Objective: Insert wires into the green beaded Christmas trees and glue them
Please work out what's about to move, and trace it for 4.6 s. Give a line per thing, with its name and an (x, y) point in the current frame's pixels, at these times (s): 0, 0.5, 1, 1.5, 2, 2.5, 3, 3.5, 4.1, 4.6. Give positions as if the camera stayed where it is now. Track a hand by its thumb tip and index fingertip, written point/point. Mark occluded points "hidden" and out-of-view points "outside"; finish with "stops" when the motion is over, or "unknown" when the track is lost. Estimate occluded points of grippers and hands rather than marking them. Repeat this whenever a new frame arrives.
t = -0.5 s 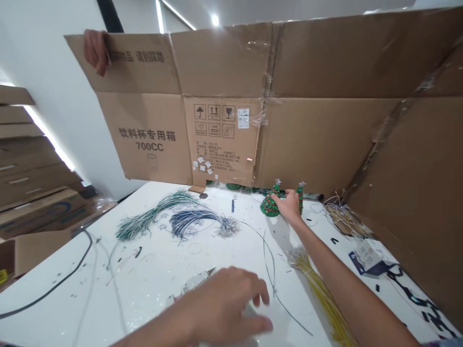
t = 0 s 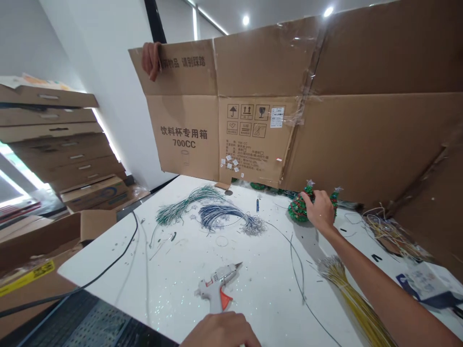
green beaded Christmas tree: (300, 206) (308, 227) (292, 323) stops
green and white wire pair: (297, 255) (297, 255) (297, 255) (297, 255) (299, 253) outside outside outside outside outside
right hand: (304, 193)/(307, 196) (313, 209)/(321, 215) (295, 298)/(316, 325) (320, 272)/(318, 285) (312, 269)/(309, 274) (393, 324)/(385, 328) outside outside outside (330, 321)/(322, 301)

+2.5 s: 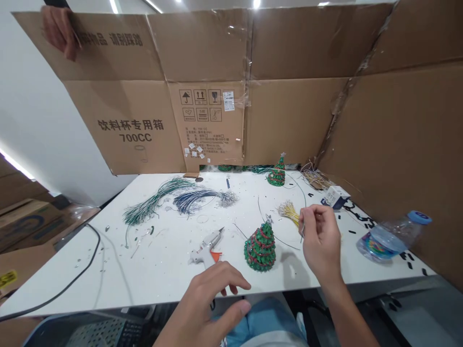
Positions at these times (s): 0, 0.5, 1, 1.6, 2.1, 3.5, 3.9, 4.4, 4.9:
green beaded Christmas tree: (260, 247) (260, 247) (260, 247) (260, 247) (260, 247) (262, 236) (273, 225) (272, 229) (265, 244)
green and white wire pair: (300, 193) (165, 282) (134, 286) (160, 314) (163, 307) (238, 213) (262, 212) (258, 221) (257, 206)
left hand: (247, 299)/(248, 296) (214, 275)/(216, 267) (188, 257)/(191, 259) (212, 268)/(212, 276) (207, 265)/(206, 273) (243, 208)/(247, 236) (262, 210)/(257, 228) (258, 217)/(253, 235) (258, 209)/(259, 213)
right hand: (304, 208)/(303, 214) (221, 280)/(217, 269) (221, 269)/(217, 271) (220, 268)/(221, 277) (277, 221)/(272, 215) (255, 231)/(256, 219) (263, 224)/(257, 212) (260, 228)/(257, 218) (259, 236)/(257, 230)

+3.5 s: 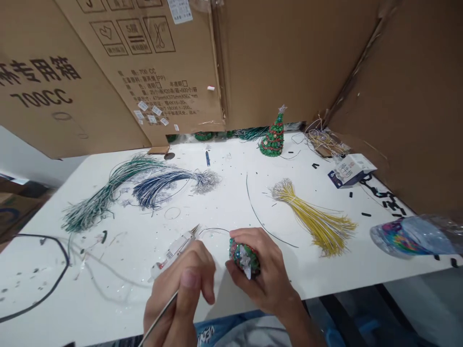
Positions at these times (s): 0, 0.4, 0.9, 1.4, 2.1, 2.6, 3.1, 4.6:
green beaded Christmas tree: (245, 256) (264, 244) (262, 254) (246, 288) (245, 328) outside outside outside
green and white wire pair: (161, 314) (213, 321) (204, 336) (196, 342) (178, 344) outside hidden outside
left hand: (192, 262)/(206, 306) (235, 261)/(226, 288) (228, 272)/(220, 297) (226, 259)/(232, 256) (248, 257)/(249, 277) (230, 253)/(247, 257) unknown
right hand: (230, 263)/(232, 243) (242, 259)/(233, 237) (236, 273)/(231, 252) (233, 293)/(231, 275) (225, 320)/(221, 302) (240, 344)/(226, 321) (280, 289)/(254, 279) (312, 296)/(285, 278)

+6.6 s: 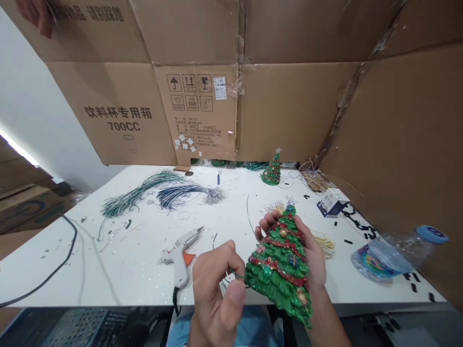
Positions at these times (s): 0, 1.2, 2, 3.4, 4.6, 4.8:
green beaded Christmas tree: (282, 265) (273, 270) (262, 269) (259, 264) stops
green and white wire pair: (229, 279) (239, 240) (238, 251) (233, 254) (234, 255) (242, 256)
left hand: (234, 275)/(237, 289) (233, 235)/(232, 256) (247, 243)/(252, 250) (248, 243)/(253, 241) (247, 243)/(252, 245) (252, 248)/(259, 243)
right hand: (291, 214)/(278, 215) (298, 230)/(275, 219) (253, 259)/(247, 229) (246, 252)/(244, 223) stops

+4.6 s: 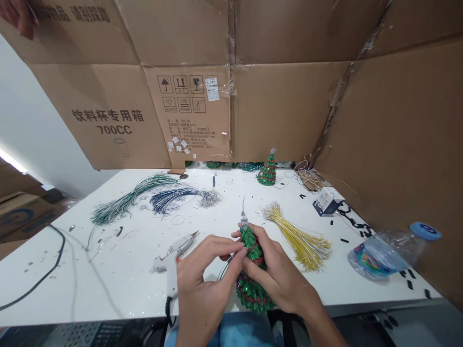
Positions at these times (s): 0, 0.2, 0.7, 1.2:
green and white wire pair: (226, 264) (235, 265) (242, 289) (236, 290)

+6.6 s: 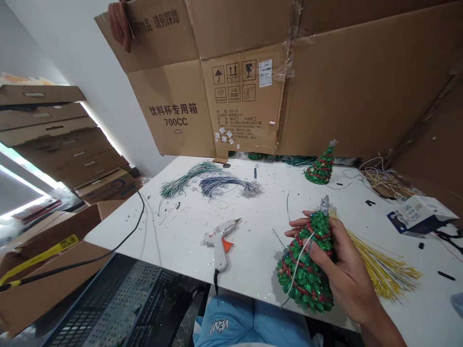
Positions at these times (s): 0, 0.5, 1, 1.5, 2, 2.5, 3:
green beaded Christmas tree: (310, 262) (308, 263) (310, 239) (310, 255) (301, 254) stops
green and white wire pair: (297, 264) (296, 262) (298, 241) (282, 248) (270, 242) (275, 250) (284, 252)
right hand: (305, 239)/(302, 220) (303, 238)/(301, 220) (305, 234)/(304, 220) (299, 234)/(299, 217) (292, 236)/(293, 216) (292, 240)/(295, 217) (290, 244)/(292, 219)

